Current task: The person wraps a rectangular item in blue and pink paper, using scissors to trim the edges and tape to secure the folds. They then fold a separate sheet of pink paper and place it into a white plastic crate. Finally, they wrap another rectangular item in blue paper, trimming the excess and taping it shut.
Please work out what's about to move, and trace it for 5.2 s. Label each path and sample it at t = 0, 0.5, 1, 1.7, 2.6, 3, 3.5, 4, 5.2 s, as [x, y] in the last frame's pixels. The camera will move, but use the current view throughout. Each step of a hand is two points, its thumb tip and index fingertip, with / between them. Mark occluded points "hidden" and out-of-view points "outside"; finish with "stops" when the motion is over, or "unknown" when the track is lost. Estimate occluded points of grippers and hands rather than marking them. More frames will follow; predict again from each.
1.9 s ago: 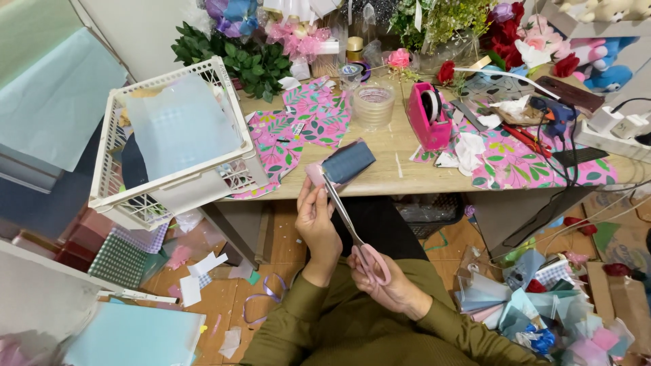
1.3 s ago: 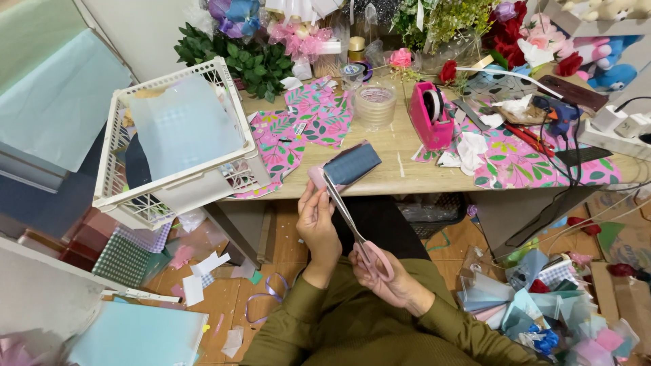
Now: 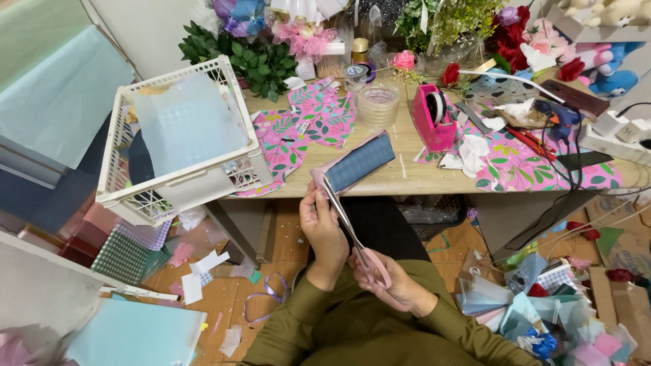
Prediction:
pink-handled scissors: [355, 240] [355, 241] [356, 245] [359, 246] [367, 246] [400, 223] [388, 151] stops
blue checkered rectangular box: [360, 163] [363, 162] [365, 169] [362, 164] [359, 167] [342, 164] [336, 167] [350, 159] [361, 171]
pink wrapping paper sheet: [321, 175] [322, 174] [327, 173] [325, 181] [344, 163] [305, 180] [294, 185] [330, 173] [349, 164]
left hand: [318, 197]/[320, 191] [318, 196]/[321, 190] [324, 195]/[325, 187] [345, 197]/[323, 171] [325, 196]/[326, 172] [319, 200]/[300, 166] [311, 201]/[286, 171] [337, 201]/[315, 167] [320, 197]/[320, 196]
right hand: [360, 271]/[358, 266] [360, 267]/[359, 270] [357, 273]/[357, 273] [365, 271]/[361, 272] [401, 270]/[374, 276] [418, 257]/[391, 251] [392, 167]/[406, 157] [339, 210]/[338, 156] [337, 197]/[328, 180]

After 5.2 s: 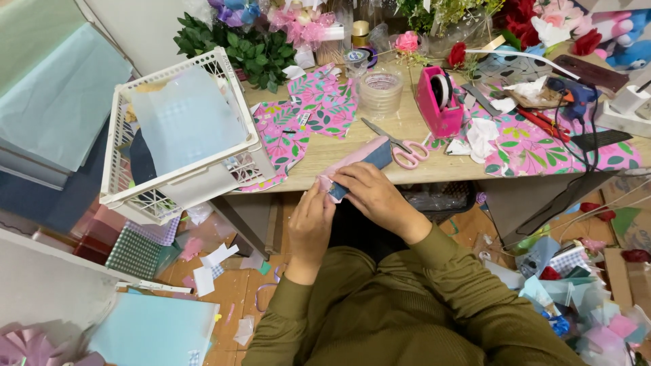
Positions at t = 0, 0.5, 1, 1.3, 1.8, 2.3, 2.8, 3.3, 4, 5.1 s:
blue checkered rectangular box: [366, 166] [366, 164] [366, 160] [362, 161] [348, 160] [353, 161] [353, 162] [352, 161] [343, 162] [313, 159]
pink wrapping paper sheet: [353, 159] [353, 158] [349, 159] [348, 155] [326, 182] [338, 169] [339, 165] [337, 164] [330, 166] [353, 196]
left hand: [325, 194]/[324, 193] [325, 195]/[325, 192] [314, 194]/[314, 193] [318, 197]/[323, 175] [311, 189]/[312, 187] [334, 200]/[336, 195] [339, 200]/[340, 196] [336, 202]/[339, 199] [316, 201]/[319, 198] [339, 194]/[308, 177]
right hand: [342, 193]/[332, 176] [343, 192]/[331, 178] [344, 189]/[334, 171] [347, 191]/[333, 177] [346, 194]/[340, 183] [344, 193]/[347, 181] [350, 189]/[351, 187] [351, 186]/[349, 185] [358, 173]/[353, 170] [382, 175]/[377, 171]

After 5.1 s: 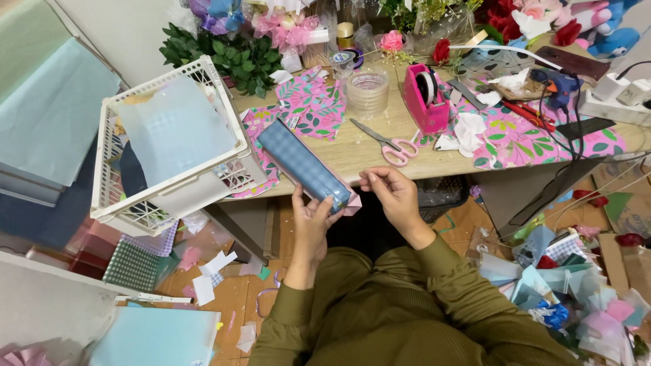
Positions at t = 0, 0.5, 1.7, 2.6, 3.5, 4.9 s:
blue checkered rectangular box: [303, 164] [293, 171] [320, 162] [316, 179] [334, 182] [320, 132]
pink wrapping paper sheet: [346, 198] [340, 203] [363, 194] [362, 180] [483, 169] [376, 201]
left hand: [331, 197]/[300, 182] [323, 208]/[295, 189] [344, 201]/[323, 180] [353, 208]/[324, 190] [306, 220]/[311, 187] [342, 179]/[349, 178]
right hand: [373, 176]/[367, 172] [488, 127]/[490, 119] [493, 102]/[503, 77] [396, 190]/[386, 181] [565, 150]/[571, 146] [434, 202]/[466, 174]

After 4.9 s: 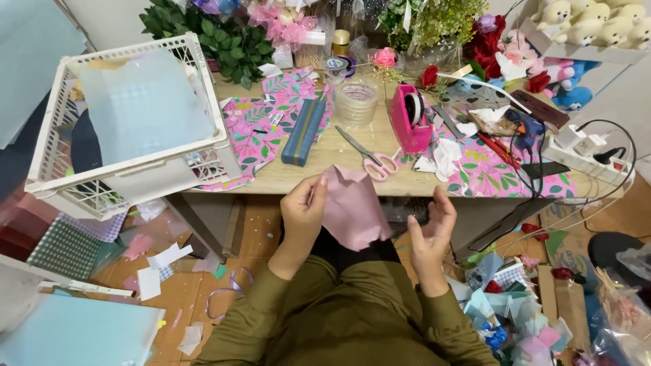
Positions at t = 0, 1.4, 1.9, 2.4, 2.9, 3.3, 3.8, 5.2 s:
pink wrapping paper sheet: [353, 208] [340, 219] [362, 224] [349, 241] [339, 232] [335, 235] [338, 231] [353, 231]
left hand: [323, 182]/[329, 182] [319, 228]/[322, 196] [324, 254]/[337, 230] [344, 218]/[342, 195] [323, 198]/[321, 190] [334, 202]/[329, 187] [337, 199]/[338, 196] [321, 200]/[304, 165]
right hand: [408, 216]/[441, 194] [405, 216]/[388, 202] [389, 219]/[395, 202] [381, 224]/[390, 182] [383, 198]/[386, 167] [357, 195]/[354, 189] [361, 194]/[358, 186] [357, 201]/[355, 195]

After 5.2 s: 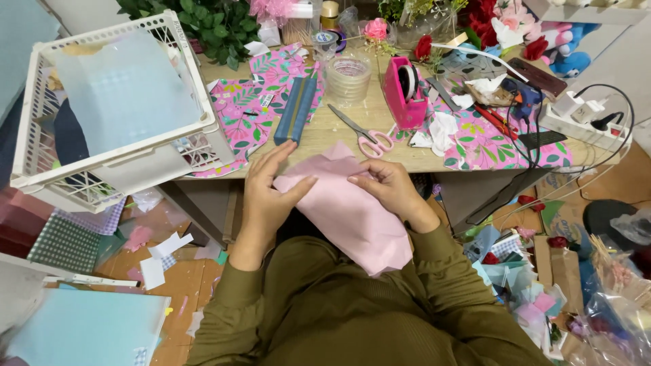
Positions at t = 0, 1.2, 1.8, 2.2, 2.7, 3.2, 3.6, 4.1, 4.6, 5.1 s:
pink wrapping paper sheet: [349, 210] [347, 207] [323, 184] [319, 186] [312, 180] [328, 170] [323, 152] [291, 166] [294, 165] [285, 178]
left hand: [314, 180]/[295, 145] [330, 174]/[333, 175] [272, 152]/[274, 150] [246, 151]/[247, 151] [228, 155]/[230, 154] [250, 174]/[250, 173] [244, 194]/[242, 179] [322, 189]/[331, 183] [319, 190]/[331, 185] [335, 202]/[340, 196]
right hand: [352, 179]/[350, 173] [335, 173]/[334, 164] [367, 184]/[364, 182] [384, 177]/[384, 165] [362, 189]/[365, 170] [378, 176]/[382, 167] [377, 171]/[381, 164] [353, 209]/[363, 194] [341, 209]/[342, 205] [343, 205]/[343, 199]

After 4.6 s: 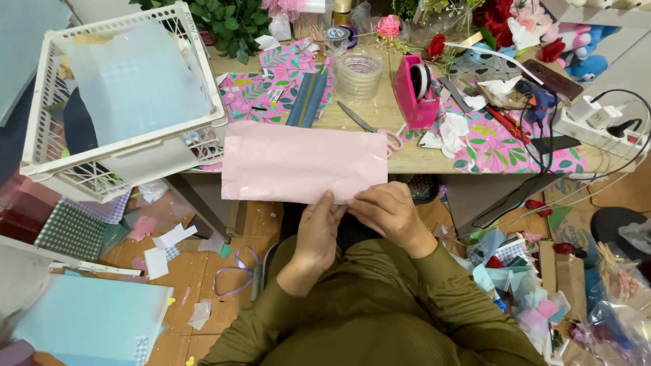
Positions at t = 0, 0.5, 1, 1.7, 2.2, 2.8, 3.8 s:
pink wrapping paper sheet: [304, 163] [295, 175] [293, 198] [296, 207] [259, 190] [258, 185] [274, 179]
left hand: [328, 189]/[341, 184] [343, 201]/[349, 195] [342, 201]/[346, 190] [341, 203]/[346, 193] [314, 195]/[322, 202] [302, 206]/[302, 193] [314, 204]/[324, 211]
right hand: [350, 209]/[352, 204] [353, 205]/[353, 199] [352, 201]/[352, 198] [356, 191]/[353, 188] [420, 158]/[411, 155] [530, 87]/[527, 89] [473, 93]/[489, 73]

